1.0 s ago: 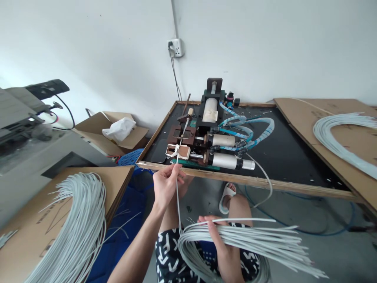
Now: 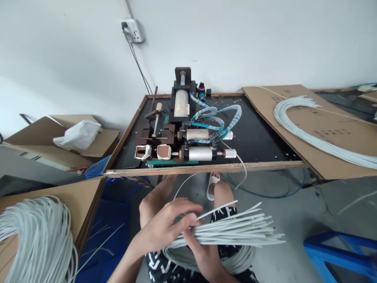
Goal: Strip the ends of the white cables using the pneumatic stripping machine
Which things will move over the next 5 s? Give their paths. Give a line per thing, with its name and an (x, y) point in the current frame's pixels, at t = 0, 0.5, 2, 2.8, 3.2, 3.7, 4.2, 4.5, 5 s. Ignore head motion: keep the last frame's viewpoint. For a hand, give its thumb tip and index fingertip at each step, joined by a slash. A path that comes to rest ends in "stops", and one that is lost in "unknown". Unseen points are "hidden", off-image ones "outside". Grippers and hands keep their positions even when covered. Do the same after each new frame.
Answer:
bundle of white cables: (215, 233) (218, 224) (213, 239) (199, 220) (202, 222) (204, 221) (219, 225) stops
left hand: (196, 213)/(204, 209) (159, 179)/(164, 180) (159, 193)/(163, 187) (191, 219)/(199, 217) (190, 214)/(200, 205) (191, 207)/(195, 214) (155, 172)/(158, 178) (154, 168)/(158, 173) (155, 167)/(157, 170)
right hand: (183, 227)/(181, 225) (197, 214)/(191, 214) (189, 231)/(180, 233) (169, 230)/(164, 214) (175, 227)/(170, 229) (175, 226)/(171, 218) (196, 216)/(188, 217) (199, 212)/(191, 214) (199, 210)/(191, 211)

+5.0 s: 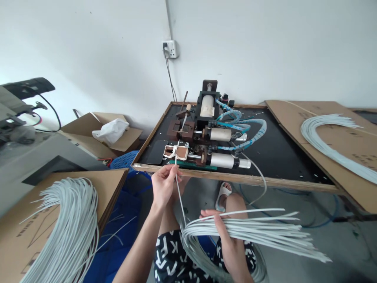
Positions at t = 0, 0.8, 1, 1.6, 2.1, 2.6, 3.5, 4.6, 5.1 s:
bundle of white cables: (236, 229) (225, 250) (227, 238) (231, 231) (230, 235) (232, 230) (230, 238) (236, 231) (233, 235)
left hand: (178, 165)/(179, 168) (206, 213)/(210, 204) (207, 220)/(211, 228) (182, 187)/(187, 191) (178, 179)/(181, 184) (178, 177)/(180, 182) (204, 201)/(212, 191) (177, 172)/(182, 177) (185, 186)/(189, 193)
right hand: (216, 213)/(206, 213) (196, 238)/(186, 241) (199, 227)/(193, 232) (210, 217)/(199, 214) (208, 223)/(196, 222) (212, 217)/(201, 218) (200, 225)/(189, 235) (214, 216)/(202, 216) (210, 219)/(199, 221)

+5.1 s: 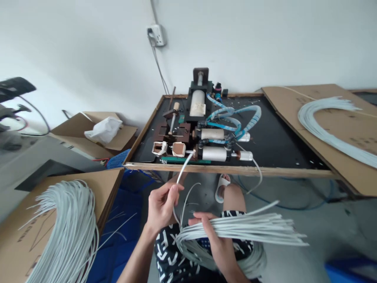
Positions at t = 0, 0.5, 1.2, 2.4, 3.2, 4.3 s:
bundle of white cables: (227, 228) (224, 234) (223, 224) (235, 254) (237, 263) (236, 242)
left hand: (176, 184)/(182, 189) (207, 201)/(210, 196) (221, 215)/(222, 216) (194, 199)/(198, 191) (202, 219)/(207, 220) (171, 178)/(176, 179)
right hand: (204, 214)/(194, 216) (193, 224)/(182, 230) (182, 230)/(172, 239) (206, 231)/(199, 223) (211, 237)/(203, 224) (214, 225)/(201, 229)

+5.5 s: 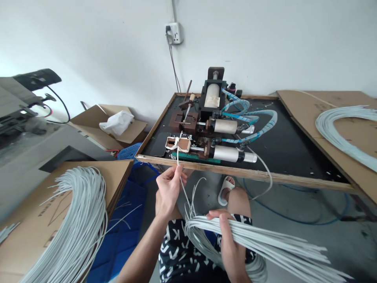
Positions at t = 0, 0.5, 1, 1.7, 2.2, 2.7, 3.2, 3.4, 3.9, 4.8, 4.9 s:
bundle of white cables: (242, 233) (231, 237) (232, 235) (233, 242) (236, 242) (241, 240) (241, 242) (240, 243) (236, 256) (237, 236) (240, 235)
left hand: (182, 165)/(185, 176) (188, 190)/(191, 189) (217, 219)/(225, 216) (211, 206)/(213, 210) (181, 168)/(178, 171) (186, 159)/(183, 162) (182, 158)/(181, 160) (182, 163)/(180, 165) (217, 207)/(227, 208) (182, 163)/(185, 169) (183, 160)/(185, 164)
right hand: (223, 215)/(211, 218) (207, 218)/(195, 221) (197, 222)/(193, 227) (200, 224)/(191, 227) (214, 223)/(205, 222) (220, 216)/(210, 216) (220, 219)/(209, 218) (214, 221)/(204, 220) (200, 233)/(189, 235) (216, 214)/(205, 213) (220, 214)/(209, 212)

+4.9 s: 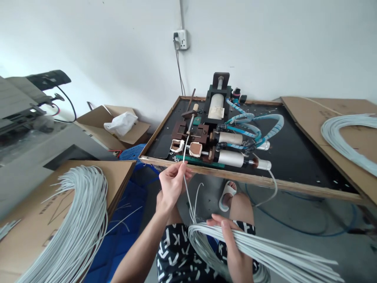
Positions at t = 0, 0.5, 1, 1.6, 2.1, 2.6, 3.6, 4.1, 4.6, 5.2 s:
bundle of white cables: (244, 242) (244, 239) (241, 236) (231, 249) (236, 236) (231, 235) (241, 239) (241, 238) (231, 241) (242, 239)
left hand: (187, 163)/(189, 167) (186, 162)/(187, 165) (186, 162)/(187, 165) (194, 197)/(200, 197) (226, 229)/(230, 229) (213, 202)/(216, 200) (186, 159)/(186, 162) (184, 158)/(185, 161) (198, 185)/(201, 183) (188, 168)/(192, 177)
right hand: (224, 219)/(212, 217) (224, 217)/(212, 216) (224, 215)/(212, 215) (201, 226)/(189, 229) (195, 225)/(192, 220) (201, 222)/(195, 211) (217, 221)/(207, 223) (218, 219)/(208, 221) (207, 224)/(194, 228) (218, 219)/(208, 217)

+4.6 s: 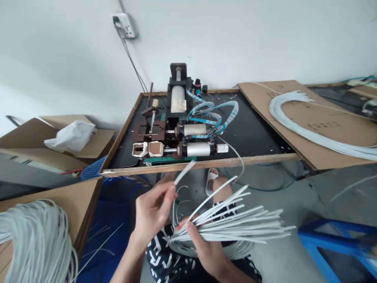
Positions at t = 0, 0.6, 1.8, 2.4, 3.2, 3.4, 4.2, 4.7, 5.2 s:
bundle of white cables: (212, 228) (222, 222) (215, 223) (212, 226) (216, 228) (216, 225) (220, 219) (222, 219) (214, 230)
left hand: (173, 186)/(177, 183) (159, 172)/(167, 179) (157, 174)/(163, 176) (195, 203)/(202, 196) (172, 188)/(175, 188) (160, 176)/(162, 179) (158, 166)/(161, 170) (157, 168)/(159, 171) (192, 199)/(200, 191)
right hand: (188, 221)/(177, 230) (198, 212)/(190, 213) (192, 216)/(182, 218) (184, 226)/(177, 230) (190, 218)/(183, 221) (194, 215)/(187, 216) (199, 208)/(193, 209) (198, 209)/(191, 210) (183, 225)/(176, 230)

